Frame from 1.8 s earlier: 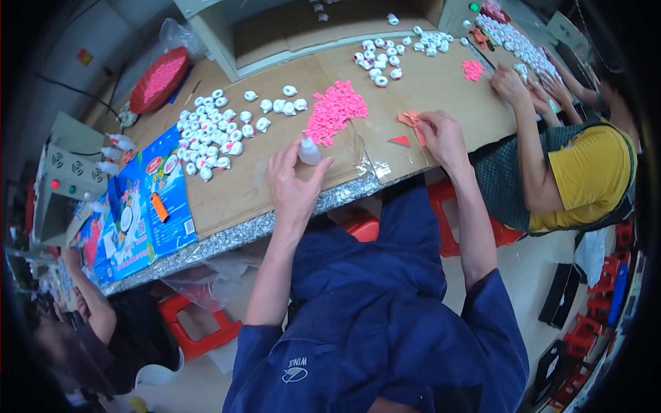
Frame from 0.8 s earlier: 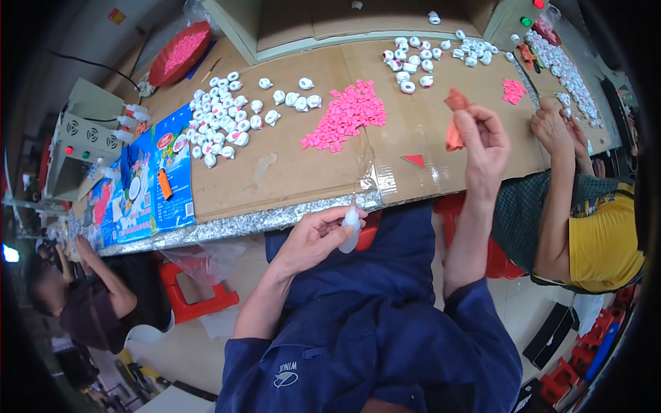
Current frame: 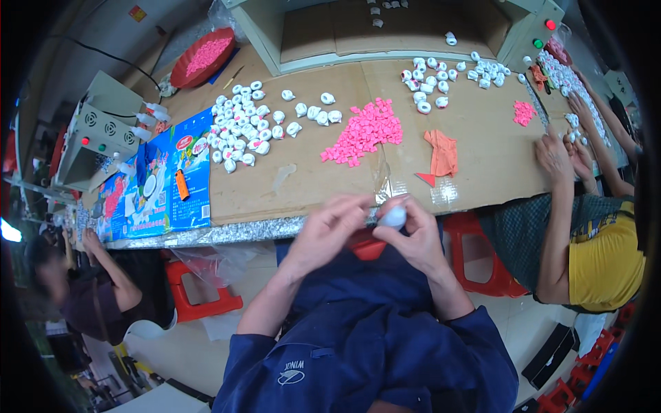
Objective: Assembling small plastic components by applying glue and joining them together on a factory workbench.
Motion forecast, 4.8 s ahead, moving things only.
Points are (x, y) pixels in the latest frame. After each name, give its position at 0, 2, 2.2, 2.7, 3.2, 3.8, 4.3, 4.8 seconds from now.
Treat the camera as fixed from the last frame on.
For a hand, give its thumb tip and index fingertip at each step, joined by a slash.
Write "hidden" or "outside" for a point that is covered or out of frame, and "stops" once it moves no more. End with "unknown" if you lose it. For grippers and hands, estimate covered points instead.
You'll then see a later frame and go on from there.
small translucent glue bottle: (393, 218) (383, 195) (383, 194) (385, 195) (381, 194) (385, 192) (386, 194) (413, 159)
white plastic shell: (335, 117) (320, 179) (320, 179) (320, 178) (322, 179) (323, 179) (322, 179) (319, 189)
left hand: (355, 208)/(364, 194) (319, 187)/(322, 171) (319, 187)/(321, 171) (318, 186)/(321, 170) (319, 185)/(322, 171) (319, 184)/(324, 171) (319, 185)/(322, 171) (317, 200)/(317, 182)
right hand: (377, 229)/(384, 206) (372, 198)/(372, 186) (372, 197)/(372, 185) (373, 197)/(373, 186) (371, 195)/(371, 185) (374, 194)/(373, 183) (374, 199)/(375, 185) (406, 168)/(415, 150)

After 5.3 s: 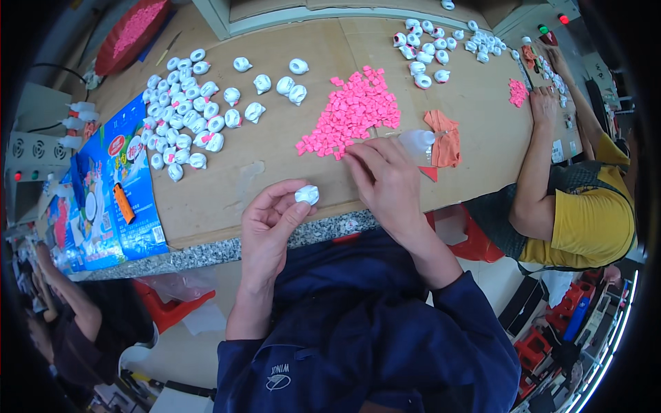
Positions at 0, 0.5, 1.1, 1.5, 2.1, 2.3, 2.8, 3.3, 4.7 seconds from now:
small translucent glue bottle: (415, 142) (415, 142) (415, 142) (415, 142) (407, 182) (403, 201) (390, 197) (394, 193) (414, 142)
white plastic shell: (307, 194) (316, 197) (320, 200) (242, 144) (234, 132) stops
white plastic shell: (254, 112) (254, 112) (254, 112) (254, 112) (307, 178) (309, 178) (313, 179) (311, 180) (305, 189)
left hand: (304, 204)/(302, 183) (315, 206)/(312, 182) (324, 208)/(324, 190) (259, 146)/(244, 130) (305, 187)/(305, 160) (307, 188)/(306, 164) (312, 190)/(311, 168) (311, 189)/(308, 170) (305, 201)/(299, 176)
right hand: (358, 158)/(359, 151) (340, 199)/(336, 189) (342, 202)/(336, 193) (433, 167)/(445, 156) (397, 194)/(402, 163) (381, 209)/(385, 181) (374, 204)/(373, 184) (379, 198)/(376, 180) (344, 160)/(344, 153)

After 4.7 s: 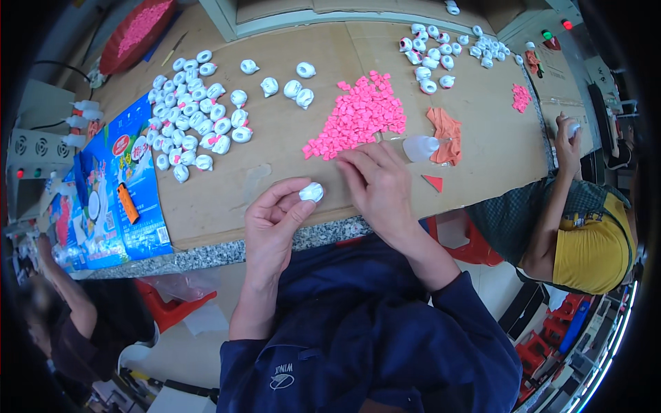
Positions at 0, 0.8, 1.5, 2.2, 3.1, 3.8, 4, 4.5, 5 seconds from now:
small translucent glue bottle: (419, 148) (419, 148) (419, 148) (419, 148) (396, 202) (394, 202) (399, 199) (401, 198) (418, 141)
white plastic shell: (311, 192) (338, 194) (332, 195) (267, 125) (259, 101) stops
white plastic shell: (305, 97) (305, 97) (305, 97) (305, 97) (316, 181) stops
left hand: (310, 204)/(305, 179) (333, 204)/(336, 183) (329, 205)/(330, 180) (282, 124)/(277, 105) (313, 190)/(312, 168) (315, 189)/(313, 165) (314, 188)/(312, 164) (315, 190)/(314, 167) (313, 194)/(310, 169)
right hand: (349, 164)/(349, 157) (352, 194)/(351, 187) (351, 202)/(347, 190) (430, 165)/(445, 149) (381, 212)/(383, 189) (382, 210)/(383, 189) (385, 207)/(387, 187) (385, 206)/(388, 186) (417, 152)/(427, 133)

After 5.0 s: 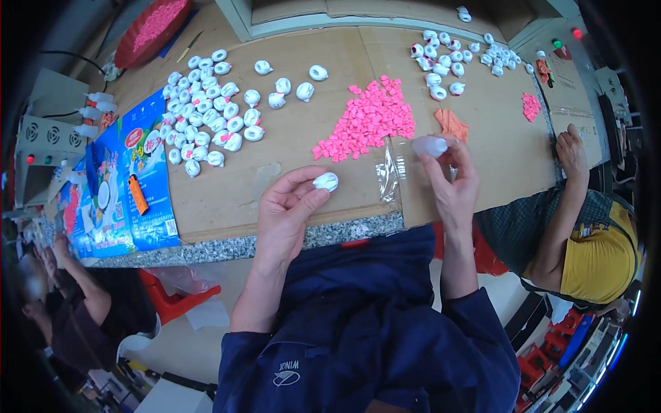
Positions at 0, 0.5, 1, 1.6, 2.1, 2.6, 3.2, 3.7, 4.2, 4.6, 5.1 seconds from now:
small translucent glue bottle: (429, 147) (429, 147) (429, 147) (429, 147) (429, 147) (429, 147) (445, 155) (402, 207) (389, 208) (394, 207) (392, 203)
white plastic shell: (325, 182) (313, 188) (319, 191) (334, 199) (327, 194) (268, 136) (270, 135) stops
white plastic shell: (283, 86) (283, 86) (283, 86) (283, 86) (283, 86) (283, 86) (288, 89) (314, 188) stops
tiny pink plastic piece: hidden hidden (343, 181) (342, 198) (335, 196) hidden hidden hidden hidden hidden hidden
left hand: (323, 194)/(321, 169) (313, 200)/(308, 175) (320, 201)/(314, 178) (331, 209)/(331, 188) (331, 200)/(331, 182) (284, 128)/(280, 113) (290, 104)/(294, 85) (321, 200)/(310, 159) stops
right hand: (427, 158)/(438, 139) (355, 163)/(356, 153) (355, 185)/(351, 175) (353, 198)/(350, 187) (347, 200)/(345, 190) (429, 186)/(438, 175) (435, 164)/(446, 140) (387, 219)/(390, 195) (378, 219)/(379, 199) (383, 216)/(383, 199) (381, 211)/(382, 195)

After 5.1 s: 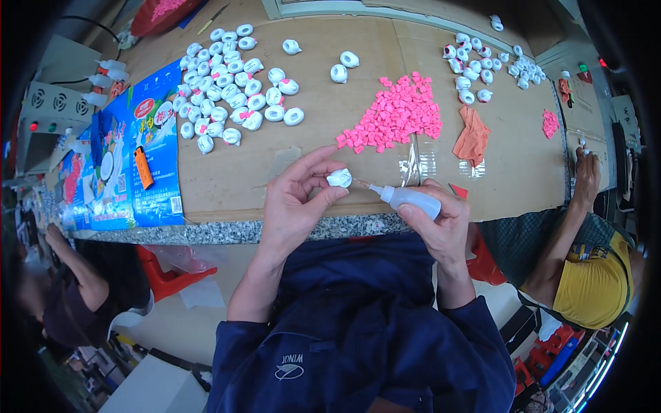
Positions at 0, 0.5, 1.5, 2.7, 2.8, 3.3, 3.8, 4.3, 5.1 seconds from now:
small translucent glue bottle: (413, 202) (429, 189) (468, 160) (468, 160) (468, 160) (468, 160) (468, 160) (468, 160) (463, 156)
orange cloth rag: (471, 135) (471, 135) (503, 155) (433, 165) stops
white plastic shell: (339, 179) (337, 177) (378, 202) (327, 191) (326, 189) (341, 187) (343, 194) (341, 195) hidden
tiny pink plastic piece: hidden hidden hidden hidden hidden (348, 178) (351, 192) (347, 197) hidden
left hand: (343, 190)/(335, 146) (340, 192)/(336, 156) (368, 211)/(375, 182) (324, 204)/(321, 180) (324, 202)/(321, 177) (339, 199)/(337, 178) (339, 200)/(344, 180) (345, 205)/(346, 181) (337, 84)/(344, 65)
right hand: (400, 209)/(402, 192) (413, 205)/(417, 180) (503, 174)/(504, 169) (350, 147)/(347, 139) (354, 160)/(353, 151) (363, 185)/(360, 177) (359, 193)/(357, 183) (359, 201)/(356, 191) (453, 164)/(472, 145)

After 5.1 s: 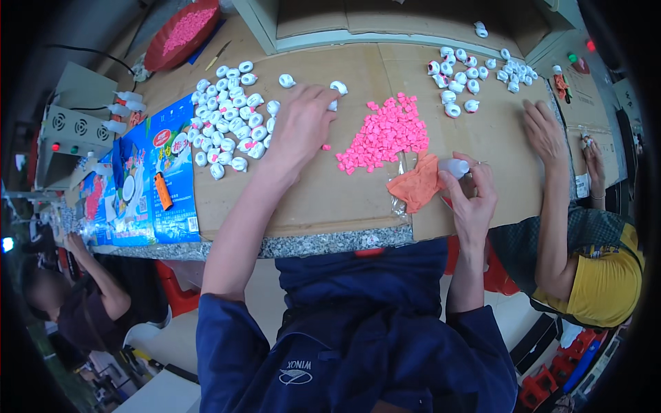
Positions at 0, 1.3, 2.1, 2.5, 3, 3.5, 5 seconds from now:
small translucent glue bottle: (452, 168) (406, 216) (413, 212) (413, 211) (409, 215) (410, 214) (456, 158)
white plastic shell: (332, 105) (340, 193) stops
left hand: (331, 112)/(335, 94) (335, 198)/(339, 180) (334, 199)/(337, 182) (335, 199)/(337, 183) (333, 198)/(335, 181) (333, 198)/(335, 180) (334, 203)/(336, 183)
right hand: (445, 177)/(463, 157) (396, 222)/(396, 203) (402, 218)/(402, 200) (401, 216)/(400, 199) (398, 220)/(398, 202) (400, 218)/(399, 202) (457, 180)/(468, 168)

